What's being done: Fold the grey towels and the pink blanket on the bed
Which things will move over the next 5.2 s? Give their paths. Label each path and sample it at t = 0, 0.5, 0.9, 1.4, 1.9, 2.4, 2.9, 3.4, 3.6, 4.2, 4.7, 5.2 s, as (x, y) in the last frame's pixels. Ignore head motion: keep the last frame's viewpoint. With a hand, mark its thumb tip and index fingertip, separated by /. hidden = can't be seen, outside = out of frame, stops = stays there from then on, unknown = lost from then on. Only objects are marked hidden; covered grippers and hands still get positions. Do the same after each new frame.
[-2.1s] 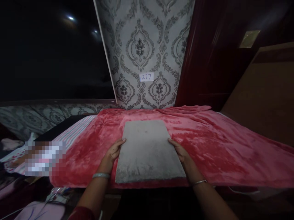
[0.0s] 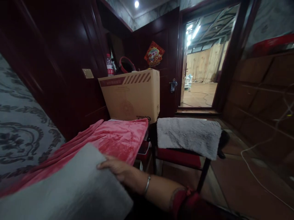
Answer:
grey towel: (69, 193) (166, 124) (189, 131) (188, 132) (188, 133) (188, 133) (187, 132) (188, 130) (188, 130) (186, 131) stops
right hand: (96, 170)/(91, 160) (194, 108)/(185, 103) (215, 117)/(208, 116) (214, 119)/(209, 115) (211, 117)/(212, 109) (215, 117)/(212, 114) (199, 141)/(197, 116) (205, 140)/(205, 116) (204, 138)/(206, 116) (201, 133)/(201, 109) (199, 130)/(196, 112) (197, 131)/(191, 118)

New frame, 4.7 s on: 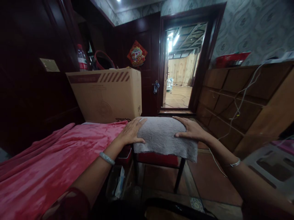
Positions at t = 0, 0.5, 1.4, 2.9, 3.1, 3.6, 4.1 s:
grey towel: (163, 136) (161, 137) (136, 156) hidden hidden hidden hidden
pink blanket: (57, 160) (57, 160) (57, 160) (41, 208) (38, 209) (35, 212) (46, 206)
left hand: (145, 143)/(146, 119) (132, 146)/(130, 127) outside outside outside outside outside
right hand: (174, 134)/(172, 116) (172, 136)/(167, 123) outside (37, 153)/(34, 150) (36, 158)/(30, 149) (43, 162)/(38, 160) (69, 139)/(70, 139)

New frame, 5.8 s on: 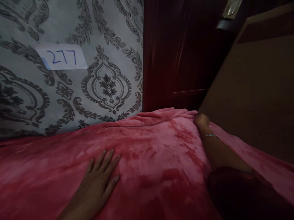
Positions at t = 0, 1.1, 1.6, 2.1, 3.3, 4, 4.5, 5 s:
pink blanket: (147, 165) (132, 188) (132, 188) (124, 198) (129, 210) (125, 203) (129, 192) (120, 204)
left hand: (115, 176)/(120, 156) (109, 186)/(112, 168) outside unknown
right hand: (195, 114)/(194, 115) (147, 157)/(147, 146) unknown

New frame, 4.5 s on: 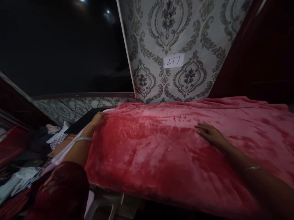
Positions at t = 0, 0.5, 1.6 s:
left hand: (106, 117)/(108, 117) (99, 111)/(100, 113) (103, 119)/(101, 120)
right hand: (196, 131)/(194, 127) (187, 130)/(185, 124) (177, 124)/(178, 127)

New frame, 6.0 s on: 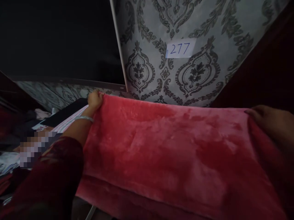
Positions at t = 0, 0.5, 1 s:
pink blanket: (184, 156) (181, 150) (189, 166)
left hand: (104, 96)/(103, 96) (111, 107)/(109, 111) (86, 143)/(83, 139)

